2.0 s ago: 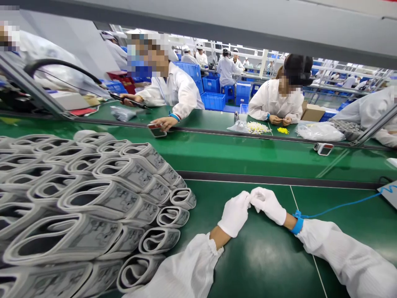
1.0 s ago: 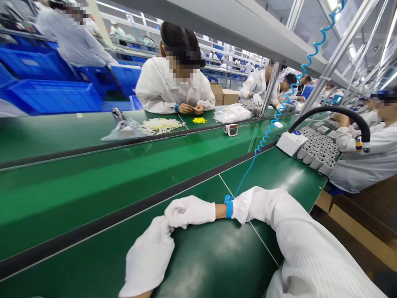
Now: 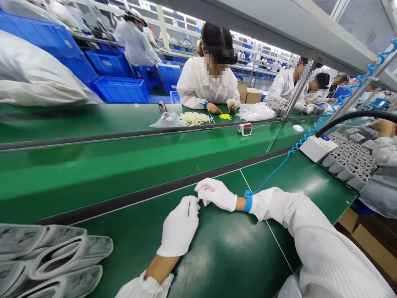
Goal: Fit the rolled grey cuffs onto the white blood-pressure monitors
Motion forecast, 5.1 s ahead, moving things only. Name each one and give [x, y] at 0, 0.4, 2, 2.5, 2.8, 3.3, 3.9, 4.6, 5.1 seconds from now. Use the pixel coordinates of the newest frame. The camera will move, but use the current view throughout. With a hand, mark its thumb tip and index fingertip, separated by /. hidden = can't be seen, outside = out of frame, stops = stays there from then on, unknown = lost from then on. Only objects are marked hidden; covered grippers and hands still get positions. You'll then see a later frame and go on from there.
white blood-pressure monitor: [298, 128] [298, 128] hidden hidden hidden hidden outside outside hidden
rolled grey cuff: [74, 255] [74, 255] [74, 255] [74, 255] [74, 255] [74, 255] [82, 246] [161, 199] [197, 202]
left hand: [191, 202]/[196, 207] [190, 202]/[195, 206] [192, 203]/[193, 217] [215, 201]/[215, 205] [214, 190]/[211, 183] [156, 234]/[141, 211] [118, 290]/[76, 279] [137, 268]/[122, 254] [185, 208]/[193, 194]

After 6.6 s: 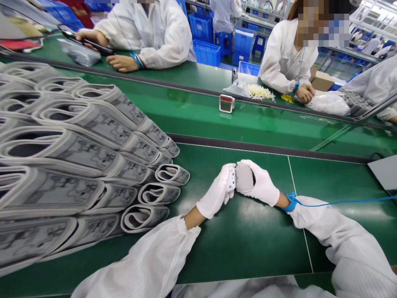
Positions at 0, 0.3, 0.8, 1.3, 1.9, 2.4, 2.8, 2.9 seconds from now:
white blood-pressure monitor: [231, 180] [233, 182] [236, 168] [232, 167] [233, 168] [234, 168] [237, 173] [236, 171]
rolled grey cuff: [244, 178] [243, 181] [246, 172] [234, 182] [233, 184] [235, 184] [237, 189] [237, 187]
left hand: [225, 165]/[238, 168] [235, 171]/[233, 162] [234, 182]/[235, 157] [231, 167]/[235, 162] [229, 164]/[235, 162] [230, 163]/[234, 164] [232, 165]/[239, 168] [232, 164]/[236, 167]
right hand: [238, 188]/[239, 163] [235, 188]/[238, 166] [238, 185]/[243, 160] [245, 174]/[239, 163] [243, 173]/[236, 166] [240, 180]/[237, 164] [242, 184]/[241, 180] [242, 182]/[241, 179]

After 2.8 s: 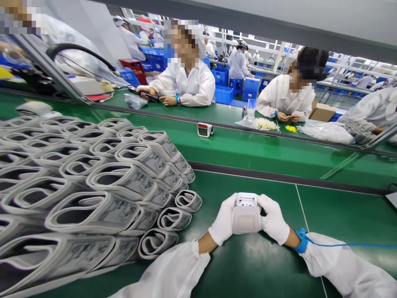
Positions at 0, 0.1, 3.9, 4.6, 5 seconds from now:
white blood-pressure monitor: [246, 201] [246, 200] [251, 135] [229, 128] [229, 128]
rolled grey cuff: [246, 219] [246, 217] [250, 139] [226, 134] [226, 134]
rolled grey cuff: [189, 201] [189, 201] [189, 201] [233, 186] [251, 186]
rolled grey cuff: [174, 219] [174, 219] [174, 219] [216, 195] [238, 188]
rolled grey cuff: [158, 243] [158, 243] [158, 243] [200, 201] [212, 199]
left hand: [242, 193]/[249, 196] [242, 192]/[246, 195] [250, 214]/[258, 205] [246, 218]/[257, 204] [234, 195]/[237, 183]
right hand: [252, 214]/[251, 209] [251, 211]/[250, 208] [242, 131]/[239, 126] [230, 191]/[228, 185] [250, 192]/[247, 178]

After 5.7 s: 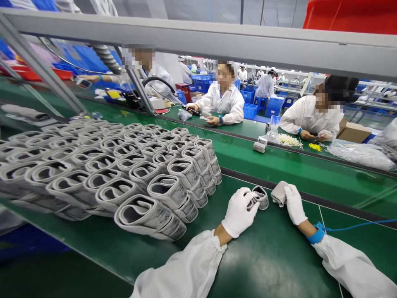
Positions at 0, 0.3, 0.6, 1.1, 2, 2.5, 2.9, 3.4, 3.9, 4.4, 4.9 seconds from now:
rolled grey cuff: [280, 194] [320, 198] [332, 204] [333, 205] [333, 205] [333, 205] [331, 204] [330, 206] [328, 205] [312, 204] [297, 190]
rolled grey cuff: [261, 197] [263, 200] [270, 203] [276, 209] [302, 200] [303, 199] [303, 199] [303, 197] [291, 194] [282, 189] [282, 188]
rolled grey cuff: [251, 201] [253, 203] [261, 208] [264, 207] [263, 191] [264, 187] [265, 184] [264, 186] [264, 186] [261, 184] [260, 182]
left hand: [257, 202]/[257, 196] [257, 204]/[259, 190] [262, 209]/[268, 199] [270, 209]/[270, 204] [263, 195]/[266, 183] [258, 190]/[267, 186] [268, 202]/[278, 194] [305, 212]/[310, 198] [286, 205]/[294, 197] [275, 191]/[282, 187] [279, 192]/[283, 188]
right hand: [285, 186]/[283, 186] [318, 200]/[328, 190] [325, 209]/[340, 198] [273, 200]/[275, 199] [301, 203]/[315, 189] [324, 212]/[337, 203] [323, 210]/[332, 199] [322, 211]/[327, 196] [322, 213]/[318, 200] [308, 210]/[304, 198] [297, 199]/[290, 188]

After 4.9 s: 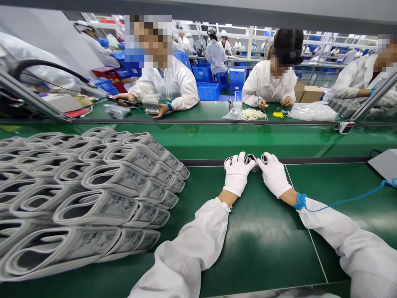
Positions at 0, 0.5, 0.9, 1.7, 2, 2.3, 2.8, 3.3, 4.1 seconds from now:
rolled grey cuff: [265, 161] [252, 162] [239, 161] [242, 166] [240, 166] stops
rolled grey cuff: [251, 162] [236, 166] [223, 166] [226, 165] [220, 165] stops
rolled grey cuff: [228, 164] [212, 167] [196, 167] [200, 168] stops
rolled grey cuff: [140, 142] [140, 142] [140, 142] [140, 142] [140, 142] [140, 142] [140, 142] [140, 142] [240, 159]
rolled grey cuff: [130, 156] [130, 156] [130, 156] [130, 156] [130, 156] [130, 156] [130, 156] [130, 156] [229, 182]
rolled grey cuff: [118, 178] [118, 178] [118, 178] [118, 178] [118, 178] [118, 178] [118, 178] [118, 178] [216, 205]
rolled grey cuff: [96, 209] [96, 209] [96, 209] [96, 209] [96, 209] [96, 209] [96, 209] [96, 209] [205, 222]
rolled grey cuff: [59, 251] [59, 251] [59, 251] [59, 251] [59, 251] [59, 251] [59, 251] [59, 251] [187, 243]
left hand: [249, 167]/[253, 163] [233, 170]/[238, 167] [216, 172]/[224, 166] [231, 174]/[231, 164] [220, 173]/[225, 163] [221, 174]/[226, 164] [231, 200]/[238, 189] [195, 235]/[200, 223] [198, 246]/[203, 231]
right hand: [266, 168]/[259, 160] [248, 169]/[243, 163] [240, 170]/[230, 162] [242, 174]/[239, 157] [240, 171]/[238, 158] [238, 171]/[237, 156] [236, 188]/[237, 169] [189, 165]/[169, 150] [243, 175]/[246, 171]

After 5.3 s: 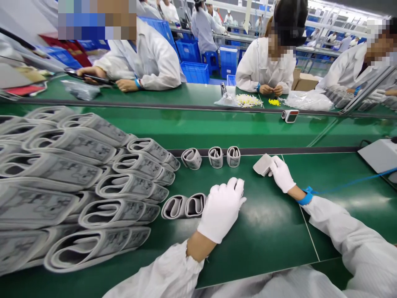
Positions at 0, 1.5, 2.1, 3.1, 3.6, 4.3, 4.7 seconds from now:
rolled grey cuff: [263, 165] [252, 156] stops
rolled grey cuff: hidden [248, 192] [274, 156] [268, 153] stops
rolled grey cuff: hidden [234, 198] [233, 196] [264, 203] [283, 173] [286, 153] [286, 153]
rolled grey cuff: [196, 205] [196, 205] [196, 205] [248, 205] [242, 192] [253, 192] [267, 204]
rolled grey cuff: [174, 207] [174, 207] hidden [230, 204] [225, 195] [236, 194] [248, 200]
left hand: [241, 194]/[240, 181] [241, 203]/[238, 195] [235, 195]/[231, 173] [245, 208]/[244, 197] [236, 194]/[235, 186] [242, 203]/[241, 180] [252, 213]/[252, 192]
right hand: [267, 158]/[265, 163] [240, 201]/[240, 186] [270, 160]/[273, 146] [255, 197]/[255, 188] [285, 168]/[285, 162] [266, 198]/[270, 169] [267, 194]/[266, 190]

